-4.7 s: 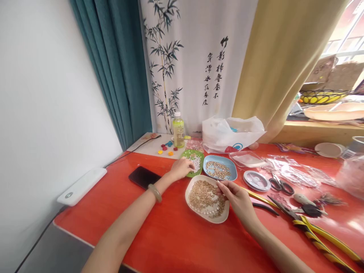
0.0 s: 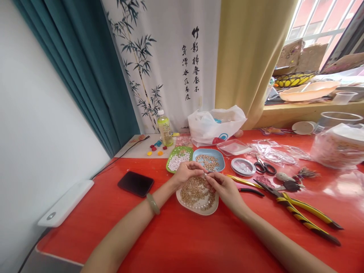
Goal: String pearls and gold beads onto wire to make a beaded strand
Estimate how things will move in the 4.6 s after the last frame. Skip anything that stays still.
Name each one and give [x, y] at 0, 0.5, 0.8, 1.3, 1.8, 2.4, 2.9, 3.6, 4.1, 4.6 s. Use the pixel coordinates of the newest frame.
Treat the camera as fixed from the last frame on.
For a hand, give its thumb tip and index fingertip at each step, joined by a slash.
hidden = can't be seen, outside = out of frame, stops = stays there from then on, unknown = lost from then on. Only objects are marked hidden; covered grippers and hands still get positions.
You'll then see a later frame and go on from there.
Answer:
left hand: [204, 173]/[204, 170] [199, 178]/[201, 177] [203, 194]/[206, 189] [201, 193]/[203, 194] [205, 176]/[204, 175] [201, 170]/[200, 168] [199, 167]/[199, 167] [200, 168]/[199, 167] stops

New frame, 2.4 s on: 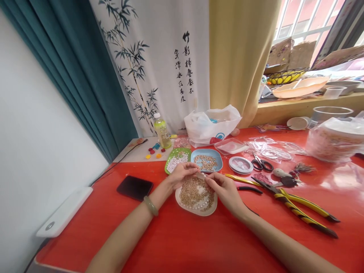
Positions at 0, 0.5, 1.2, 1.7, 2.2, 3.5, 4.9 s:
left hand: [198, 170]/[197, 169] [197, 168]/[197, 168] [197, 169]/[197, 168] [197, 170]/[197, 168] [199, 171]/[199, 169] [179, 172]/[181, 171] [196, 167]/[197, 166]

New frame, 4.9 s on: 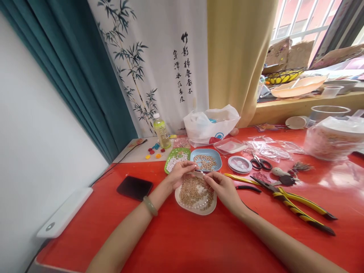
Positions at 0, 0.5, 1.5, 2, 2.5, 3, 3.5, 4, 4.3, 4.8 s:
pearl and gold bead strand on wire: [208, 197] [208, 197] [207, 198] [204, 193] [200, 188] [190, 183] [195, 165] [189, 151] [184, 152] [181, 155]
left hand: [195, 167]/[196, 165] [196, 168]/[196, 165] [199, 168]/[199, 170] [200, 167]/[200, 167] [197, 162]/[200, 159] [195, 158]/[199, 161] [193, 148]/[193, 150] [184, 134]/[186, 134] [177, 133]/[179, 133] [176, 137]/[177, 136]
right hand: [205, 176]/[206, 183] [205, 176]/[206, 184] [203, 175]/[203, 185] [206, 171]/[203, 174] [198, 169]/[199, 171] [193, 150]/[195, 153] [209, 148]/[203, 151] [193, 167]/[191, 160] [188, 169]/[186, 171] [190, 169]/[187, 171]

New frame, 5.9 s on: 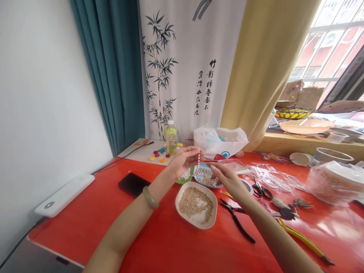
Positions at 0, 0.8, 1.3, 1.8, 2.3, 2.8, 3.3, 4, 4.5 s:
pearl and gold bead strand on wire: [199, 164] [218, 188] [205, 166] [211, 175] [212, 178] [193, 167] [190, 169] [194, 171] [194, 172]
left hand: [199, 151]/[200, 151] [221, 169]/[218, 172] [206, 152]/[205, 154] [212, 164]/[214, 164] [208, 154]/[204, 157] [188, 143]/[185, 143] [183, 141]/[180, 142] [187, 141]/[185, 143] [186, 142]/[184, 143]
right hand: [211, 167]/[206, 165] [224, 160]/[213, 157] [206, 173]/[202, 179] [214, 166]/[205, 167] [210, 170]/[205, 171] [200, 180]/[194, 184] [199, 178]/[193, 184] [203, 183]/[202, 191] [204, 181]/[199, 188]

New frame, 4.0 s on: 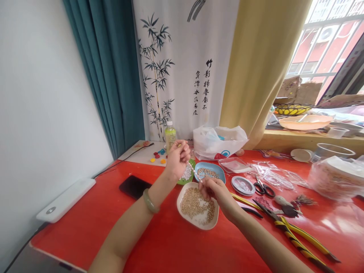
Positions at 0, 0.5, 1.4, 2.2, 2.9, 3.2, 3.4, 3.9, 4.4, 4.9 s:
pearl and gold bead strand on wire: [194, 171] [194, 172] [196, 172] [200, 175] [200, 175] [200, 176] [200, 176] [200, 177] [201, 177] [203, 177]
left hand: [186, 142]/[183, 144] [185, 143]/[183, 143] [190, 145]/[186, 147] [195, 149]/[191, 151] [197, 151]/[193, 153] [198, 153]/[194, 153] [199, 154]/[195, 154] [201, 154]/[196, 155] [202, 156]/[197, 156] [205, 157]/[200, 158]

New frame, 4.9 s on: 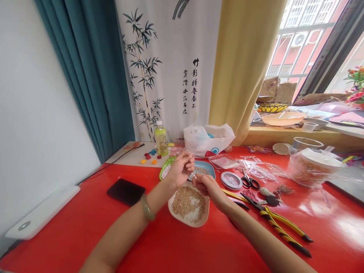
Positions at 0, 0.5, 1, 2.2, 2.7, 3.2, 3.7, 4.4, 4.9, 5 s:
pearl and gold bead strand on wire: [193, 175] [194, 176] [195, 178] [197, 172] [196, 172] [197, 173] [197, 173] [199, 175] [199, 189] [198, 193]
left hand: [194, 156]/[189, 157] [196, 157]/[191, 158] [196, 158]/[191, 158] [196, 159]/[192, 159] [197, 159]/[193, 160] [198, 159]/[193, 160] [198, 158]/[194, 161] [200, 159]/[196, 162] [203, 165]/[202, 167] [208, 171]/[206, 173]
right hand: [197, 180]/[197, 187] [198, 180]/[196, 185] [199, 179]/[196, 186] [199, 178]/[196, 186] [198, 175]/[197, 184] [199, 172]/[195, 184] [199, 169]/[198, 186] [199, 169]/[199, 187] [208, 162]/[202, 159] [206, 163]/[203, 161]

